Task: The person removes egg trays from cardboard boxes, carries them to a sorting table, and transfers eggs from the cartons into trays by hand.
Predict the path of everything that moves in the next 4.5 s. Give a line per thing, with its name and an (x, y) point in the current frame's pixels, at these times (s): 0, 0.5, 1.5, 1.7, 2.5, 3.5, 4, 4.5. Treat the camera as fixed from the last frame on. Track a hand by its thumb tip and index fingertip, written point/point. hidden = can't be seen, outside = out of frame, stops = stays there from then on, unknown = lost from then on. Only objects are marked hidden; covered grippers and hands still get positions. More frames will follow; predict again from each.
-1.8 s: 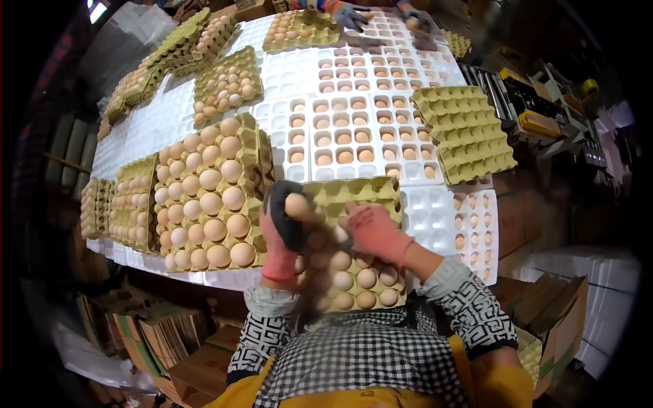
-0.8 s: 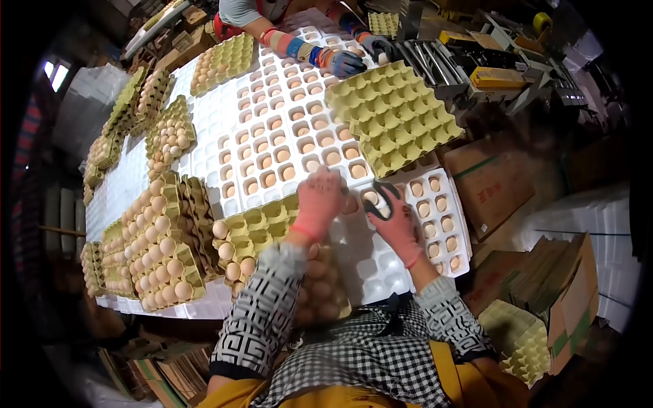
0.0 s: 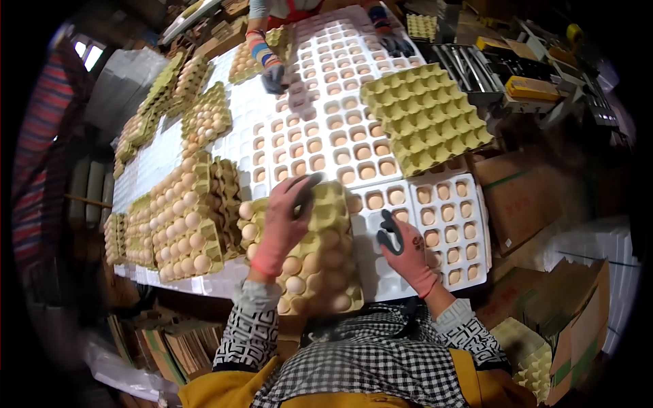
handful of brown eggs: hidden (365, 237) (409, 251) (404, 240) (457, 241) hidden hidden hidden
left hand: (314, 200)/(321, 179) (310, 278)/(313, 251) (329, 296)/(332, 272) (336, 300)/(344, 271) (399, 243)/(401, 226) (267, 282)/(264, 262) (266, 276)/(263, 255) (375, 324)/(374, 304)
right hand: (378, 244)/(386, 215) (358, 235)/(354, 224) (411, 245)/(407, 240) (401, 249)/(413, 229) (449, 246)/(455, 227) (319, 328)/(320, 296) (300, 293)/(295, 272) (407, 279)/(416, 256)

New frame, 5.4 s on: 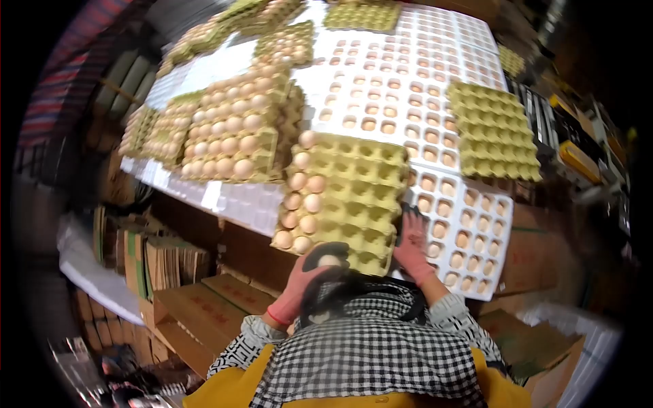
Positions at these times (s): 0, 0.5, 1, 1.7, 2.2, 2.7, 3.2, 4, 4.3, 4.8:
yellow-green pulp egg tray: (342, 199) (343, 201) (376, 224) (467, 238) stops
handful of brown eggs: hidden hidden hidden hidden hidden hidden hidden (460, 269) (487, 265) (408, 205)
left hand: (333, 266)/(338, 248) (276, 217)/(281, 208) (304, 237)/(314, 218) (454, 206)/(441, 184) (377, 189)/(376, 177) (340, 140)/(333, 124) (363, 175)/(363, 153) (431, 208)/(436, 198) (431, 251)/(439, 231) (339, 188)/(334, 173)
right hand: (394, 237)/(407, 213) (391, 224)/(401, 210) (427, 256)/(440, 242) (460, 243)/(478, 216) (451, 183)/(461, 171) (367, 144)/(370, 128) (446, 188)/(466, 172) (450, 282)/(461, 259) (487, 277)/(484, 252) (398, 214)/(411, 189)

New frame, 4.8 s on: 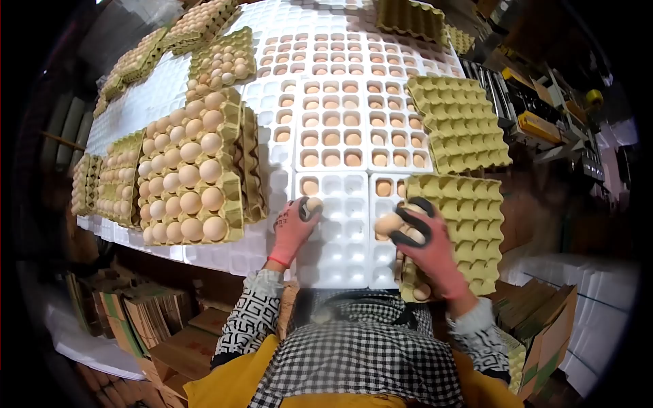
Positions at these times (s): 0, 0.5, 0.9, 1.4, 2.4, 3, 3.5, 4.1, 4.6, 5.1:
yellow-green pulp egg tray: (454, 233) (454, 233) (454, 233) (454, 233) (454, 233) (459, 234) (460, 119) stops
handful of brown eggs: (398, 225) (354, 194) (350, 195) (350, 195) (350, 195) (350, 195) (350, 195) hidden hidden hidden
handful of brown eggs: hidden hidden hidden hidden hidden hidden (423, 196) (412, 192) (403, 191) (350, 229)
handful of brown eggs: hidden hidden hidden hidden hidden hidden (485, 200) (492, 196) (488, 198) (476, 210)
left hand: (317, 216)/(306, 201) (323, 214)/(318, 190) (397, 282)/(410, 258) (412, 295)/(418, 272) (357, 244)/(359, 227) (382, 264)/(387, 242) (385, 254)/(388, 234) (426, 199)/(427, 183) (420, 200)/(423, 178) (363, 244)/(348, 217)
right hand: (392, 241)/(401, 212) (344, 215)/(348, 193) (463, 297)/(471, 274) (448, 306)/(459, 280) (375, 259)/(373, 239) (465, 304)/(470, 282) (475, 173)/(471, 145) (484, 200)/(484, 178) (494, 204)/(487, 183) (465, 224)/(472, 202)

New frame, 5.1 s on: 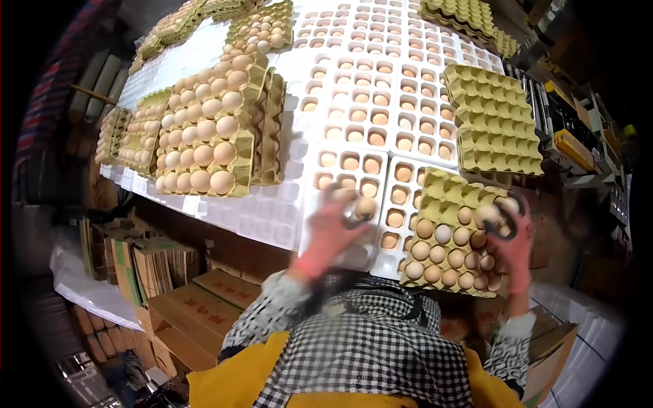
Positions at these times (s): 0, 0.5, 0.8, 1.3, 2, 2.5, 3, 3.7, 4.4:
handful of brown eggs: (360, 208) (343, 207) (343, 207) (343, 207) hidden hidden hidden hidden hidden
handful of brown eggs: (494, 214) (334, 227) (342, 230) hidden hidden hidden hidden hidden hidden
handful of brown eggs: hidden hidden hidden (474, 236) (510, 223) (450, 246) hidden hidden hidden
left hand: (369, 224)/(358, 193) (313, 239)/(316, 215) (318, 260)/(325, 244) (428, 246)/(447, 221) (429, 225)/(434, 207) (343, 255)/(339, 228) (286, 246)/(282, 226) (316, 260)/(317, 239) (489, 198)/(490, 192)
right hand: (480, 226)/(491, 203) (338, 241)/(325, 224) (352, 254)/(351, 230) (471, 249)/(479, 230) (512, 227)/(508, 202) (430, 268)/(441, 244) (363, 275)/(372, 251) (413, 259)/(430, 245) (470, 248)/(480, 237)

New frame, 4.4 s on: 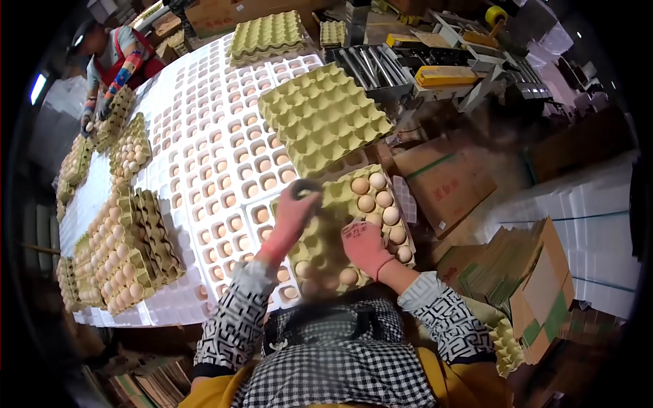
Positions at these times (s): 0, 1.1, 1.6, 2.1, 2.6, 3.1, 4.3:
handful of brown eggs: hidden (271, 289) (168, 316) (154, 322) hidden hidden hidden
left hand: (316, 195)/(317, 189) (267, 291)/(273, 265) (174, 315)/(166, 305) (157, 322)/(152, 312) (195, 327)/(187, 315) (317, 271)/(318, 249) (353, 247)/(353, 225)
right hand: (348, 241)/(352, 226) (376, 184)/(382, 169) (184, 317)/(176, 303) (189, 326)/(178, 317) (195, 277)/(191, 268) (359, 206)/(380, 195) (393, 222)/(407, 209)

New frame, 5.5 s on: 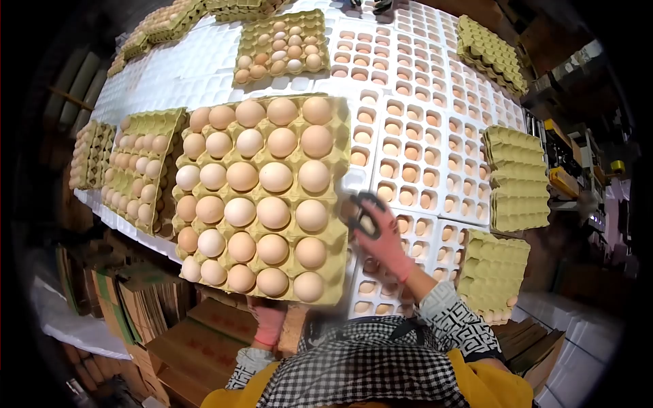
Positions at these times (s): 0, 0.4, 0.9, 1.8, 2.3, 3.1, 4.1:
handful of brown eggs: hidden hidden hidden (456, 310) (467, 312) (482, 308) (221, 281)
handful of brown eggs: hidden hidden hidden (513, 314) (527, 320) (502, 315) (385, 326)
left hand: (288, 290)/(274, 276) (263, 293)/(239, 281) (257, 272)/(241, 255) (365, 313)/(366, 299) (477, 318)/(490, 302) (497, 317)/(496, 305) (229, 297)/(209, 286)
right hand: (354, 229)/(358, 199) (383, 227)/(389, 202) (401, 281)/(401, 265) (513, 318)/(522, 310) (529, 321)/(532, 310) (501, 322)/(507, 311) (383, 342)/(388, 316)

